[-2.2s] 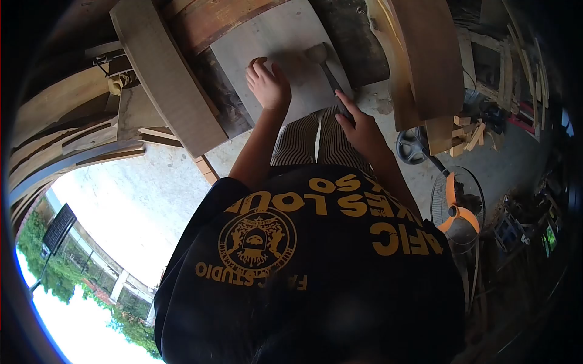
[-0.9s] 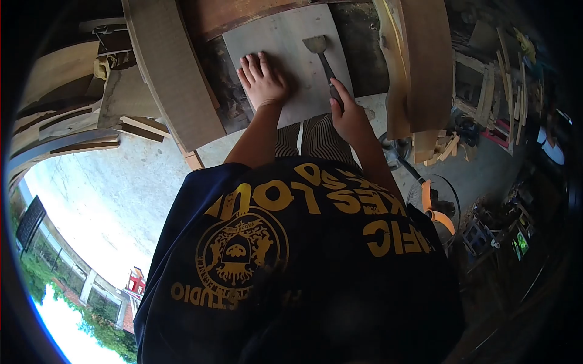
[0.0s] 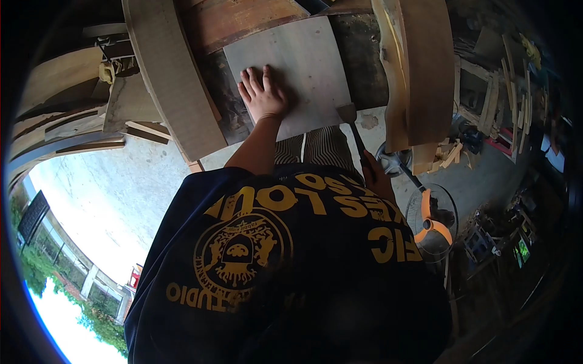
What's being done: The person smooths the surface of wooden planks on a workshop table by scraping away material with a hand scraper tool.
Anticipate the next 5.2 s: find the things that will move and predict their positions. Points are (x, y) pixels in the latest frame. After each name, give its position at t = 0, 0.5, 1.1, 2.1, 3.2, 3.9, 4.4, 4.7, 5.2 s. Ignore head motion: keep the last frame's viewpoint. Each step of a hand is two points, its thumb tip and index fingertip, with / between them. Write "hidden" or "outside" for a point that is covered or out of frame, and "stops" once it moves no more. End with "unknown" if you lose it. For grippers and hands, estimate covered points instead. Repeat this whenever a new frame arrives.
metal hand scraper with dark handle: (357, 137) (344, 92) (338, 60) (334, 61) (313, 92) (320, 136) (309, 124) (320, 148) (316, 138)
left hand: (276, 86)/(264, 66) (276, 87)/(264, 67) (276, 86)/(263, 67) (277, 86)/(264, 67) (275, 83)/(256, 67) (285, 141)/(245, 102) (275, 145)/(248, 101) (274, 145)/(248, 101) (278, 133)/(248, 98)
right hand: (364, 168)/(366, 150) (349, 127)/(353, 109) (342, 90)/(346, 72) (340, 90)/(342, 72) (320, 124)/(321, 106) (329, 168)/(330, 151) (315, 153)/(316, 136) (326, 180)/(327, 165) (322, 168)/(322, 152)

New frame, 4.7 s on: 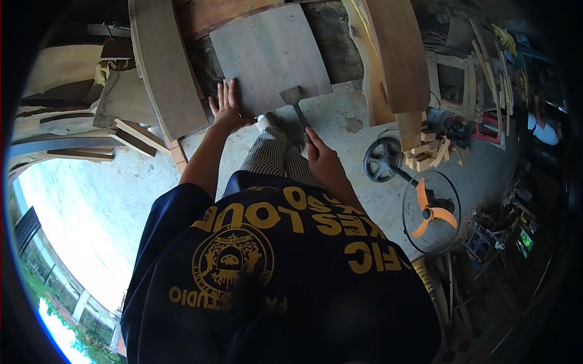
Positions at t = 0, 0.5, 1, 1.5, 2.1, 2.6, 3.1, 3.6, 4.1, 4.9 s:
metal hand scraper with dark handle: (300, 114) (294, 102) (294, 104) (296, 103) (297, 105) (291, 89) (287, 85) (271, 42) (266, 33) (301, 89)
left hand: (255, 124)/(230, 80) (259, 112)/(230, 79) unknown
right hand: (308, 146)/(309, 132) (303, 133)/(303, 118) (302, 133)/(303, 118) (304, 133)/(304, 119) (305, 134)/(306, 122) (298, 118)/(299, 105) (295, 112)/(296, 97) (278, 65)/(280, 56) (276, 57)/(278, 46) (310, 118)/(312, 103)

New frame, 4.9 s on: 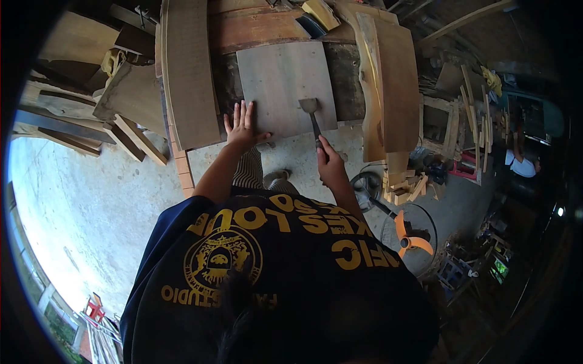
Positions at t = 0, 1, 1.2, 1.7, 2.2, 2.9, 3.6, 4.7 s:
metal hand scraper with dark handle: (314, 123) (306, 59) (308, 83) (307, 154) (292, 99) (281, 63) (293, 155) (270, 77)
right hand: (319, 150)/(321, 137) (311, 79)/(312, 70) (311, 107)/(314, 96) (314, 183)/(315, 168) (300, 125)/(300, 114) (286, 88)/(288, 82) (304, 184)/(303, 171) (277, 99)/(279, 89)

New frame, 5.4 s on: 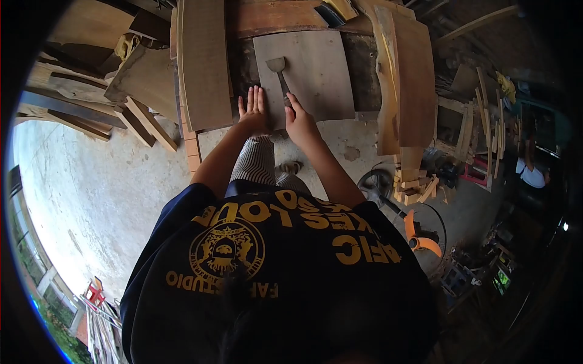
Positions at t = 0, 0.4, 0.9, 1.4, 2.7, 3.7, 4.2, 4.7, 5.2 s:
metal hand scraper with dark handle: (282, 82) (298, 138) (281, 87) (277, 91) (269, 68) (264, 62) (263, 63) (264, 64) (272, 66)
left hand: (270, 136)/(258, 89) (268, 124)/(257, 91) (272, 130)/(259, 93) (265, 123)/(258, 93) (266, 129)/(258, 95) (276, 115)/(260, 93) (275, 116)/(262, 94) (279, 120)/(260, 94) (280, 120)/(259, 95)
right hand: (287, 108)/(291, 93) (307, 169)/(307, 153) (290, 117)/(291, 102) (285, 119)/(286, 104) (276, 91)/(278, 78) (266, 92)/(270, 76) (265, 90)/(268, 74) (269, 92)/(271, 79) (277, 92)/(279, 80)

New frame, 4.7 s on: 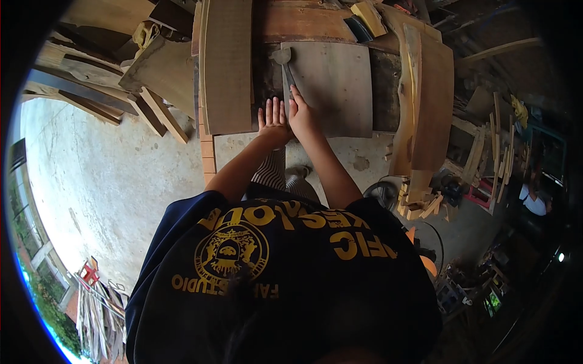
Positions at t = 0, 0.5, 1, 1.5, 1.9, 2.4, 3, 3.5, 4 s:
metal hand scraper with dark handle: (289, 74) (297, 77) (297, 71) (299, 78) (294, 66) (293, 72) (293, 71) (293, 67) (322, 110)
right hand: (291, 103)/(293, 89) (299, 104)/(302, 91) (297, 97)/(301, 85) (300, 105)/(304, 93) (293, 92)/(298, 80) (287, 97)/(295, 83) (285, 100)/(294, 84) (292, 95)/(296, 80) (323, 141)/(327, 125)

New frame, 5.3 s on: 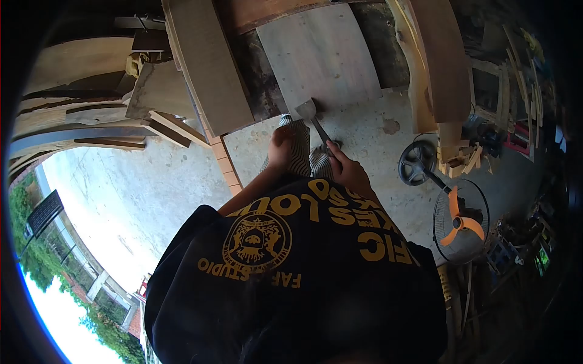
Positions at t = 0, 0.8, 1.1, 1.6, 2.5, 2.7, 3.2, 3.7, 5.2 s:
metal hand scraper with dark handle: (318, 127) (301, 106) (299, 107) (292, 96) (277, 44) (293, 58) (324, 127) (307, 80) (295, 54)
left hand: (288, 138)/(287, 125) (309, 125)/(321, 130) (306, 127)/(316, 133) (296, 112)/(307, 117) (282, 54)/(294, 64) (299, 74)/(310, 84) (334, 147)/(337, 155) (316, 99)/(325, 111) (304, 68)/(313, 82)
right hand: (330, 160)/(330, 140) (313, 141)/(314, 118) (310, 150)/(312, 123) (301, 139)/(303, 109) (285, 74)/(288, 55) (303, 99)/(306, 75) (338, 167)/(338, 146) (322, 121)/(321, 103) (307, 83)/(310, 67)

